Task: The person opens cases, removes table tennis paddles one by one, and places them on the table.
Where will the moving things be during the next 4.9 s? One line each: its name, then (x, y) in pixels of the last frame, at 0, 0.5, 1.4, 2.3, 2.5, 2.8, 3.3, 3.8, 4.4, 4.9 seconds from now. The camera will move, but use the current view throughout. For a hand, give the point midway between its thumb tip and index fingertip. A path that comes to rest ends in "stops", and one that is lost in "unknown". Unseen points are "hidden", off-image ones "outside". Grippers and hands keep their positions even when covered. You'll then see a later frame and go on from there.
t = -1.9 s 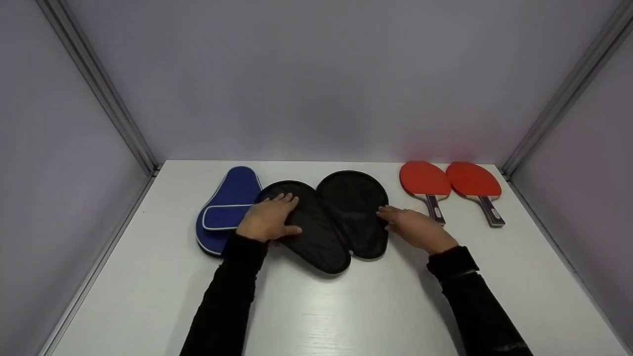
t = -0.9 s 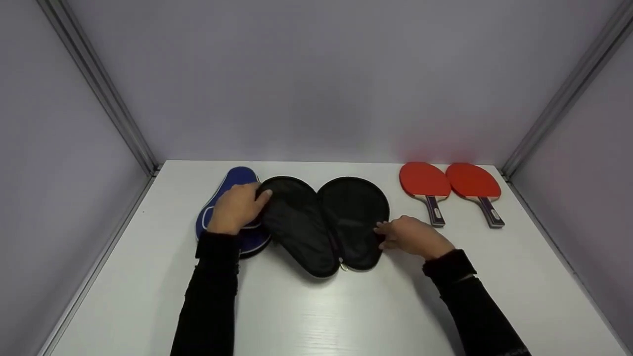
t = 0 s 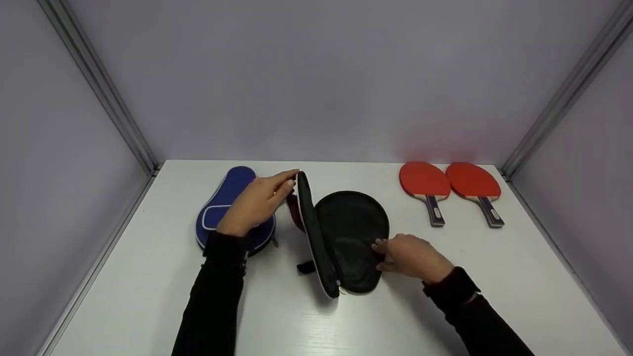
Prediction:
maroon paddle case: (336, 237) (337, 237) (349, 232) (346, 243) (346, 243) (348, 237) (352, 216) (367, 195) stops
left hand: (299, 176) (320, 195) (331, 210) (337, 221) (337, 221) (334, 218) (334, 219) (325, 212) (273, 203) (254, 216)
right hand: (376, 259) (375, 259) (383, 242) (357, 266) (351, 281) (353, 276) (362, 257) (376, 234) stops

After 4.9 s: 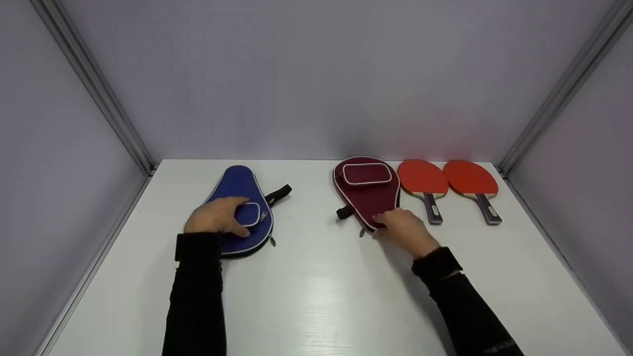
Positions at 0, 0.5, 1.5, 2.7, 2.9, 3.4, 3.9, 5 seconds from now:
blue paddle case: (236, 213) (240, 213) (273, 236) (277, 238) (279, 236) (291, 240) (288, 235) (290, 228)
left hand: (251, 215) (255, 218) (287, 239) (283, 234) (286, 229) (298, 227) (296, 226) (299, 216)
right hand: (374, 230) (374, 229) (376, 226) (343, 234) (341, 237) (338, 242) (340, 240) (332, 257)

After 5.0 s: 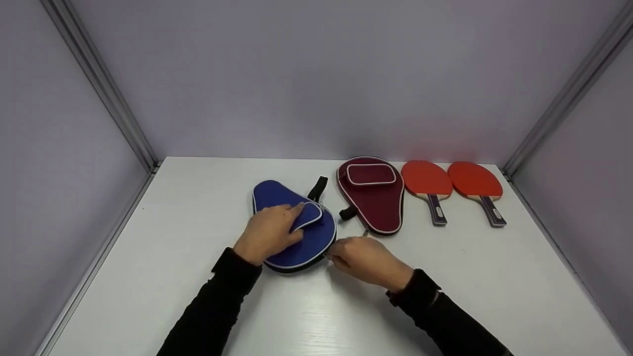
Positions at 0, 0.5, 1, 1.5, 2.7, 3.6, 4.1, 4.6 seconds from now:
blue paddle case: (295, 227) (292, 231) (295, 237) (295, 237) (295, 232) (297, 233) (305, 229) (311, 236)
left hand: (303, 216) (307, 221) (310, 228) (315, 247) (319, 236) (281, 219) (291, 227) (302, 243)
right hand: (336, 257) (340, 243) (351, 240) (356, 245) (342, 266) (349, 258) (363, 242) (371, 235)

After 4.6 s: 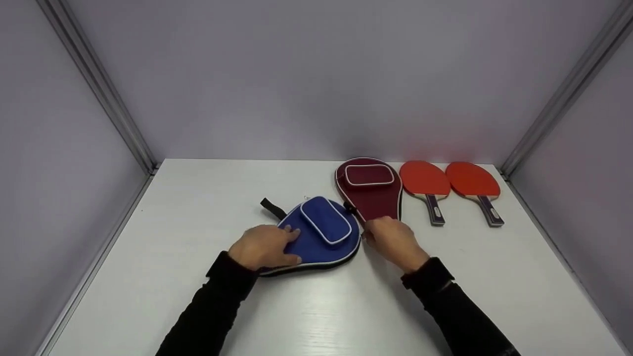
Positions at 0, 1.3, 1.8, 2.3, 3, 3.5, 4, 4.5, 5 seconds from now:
blue paddle case: (310, 236) (314, 259) (313, 265) (313, 264) (306, 250) (304, 244) (299, 239) (297, 233) (298, 233)
left hand: (300, 244) (318, 249) (318, 252) (320, 250) (310, 233) (305, 226) (299, 219) (292, 214) (288, 218)
right hand: (369, 235) (367, 236) (363, 237) (365, 238) (357, 244) (347, 249) (338, 257) (343, 252) (357, 239)

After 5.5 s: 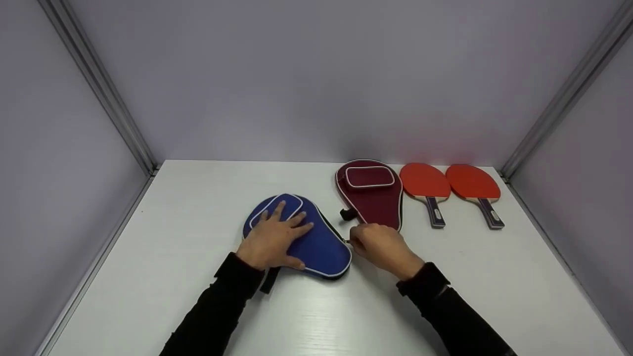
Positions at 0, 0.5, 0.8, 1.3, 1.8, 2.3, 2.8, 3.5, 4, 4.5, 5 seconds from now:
blue paddle case: (296, 234) (295, 234) (291, 229) (286, 225) (285, 224) (287, 227) (286, 227) (289, 230) (300, 238) (308, 246) (313, 243)
left hand: (310, 244) (307, 244) (302, 237) (299, 232) (297, 231) (301, 237) (301, 237) (299, 243) (308, 253) (314, 258) (312, 251)
right hand: (358, 243) (357, 244) (358, 243) (353, 246) (344, 255) (332, 266) (332, 266) (339, 251) (342, 245) (344, 246) (345, 251)

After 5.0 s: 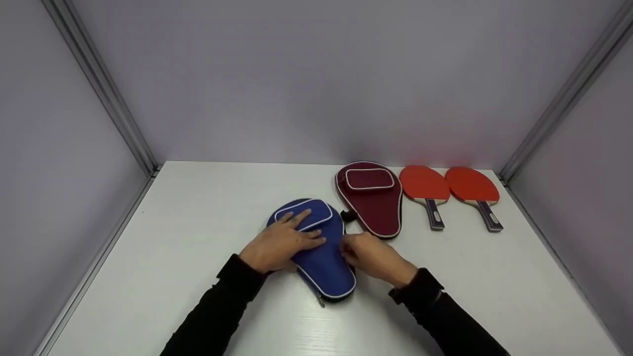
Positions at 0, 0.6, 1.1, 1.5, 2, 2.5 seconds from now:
blue paddle case: (313, 244) (310, 243) (310, 241) (309, 240) (307, 241) (299, 235)
left hand: (312, 253) (323, 260) (334, 274) (331, 275) (328, 273) (321, 263)
right hand: (344, 252) (347, 248) (351, 242) (351, 241) (347, 243) (343, 248)

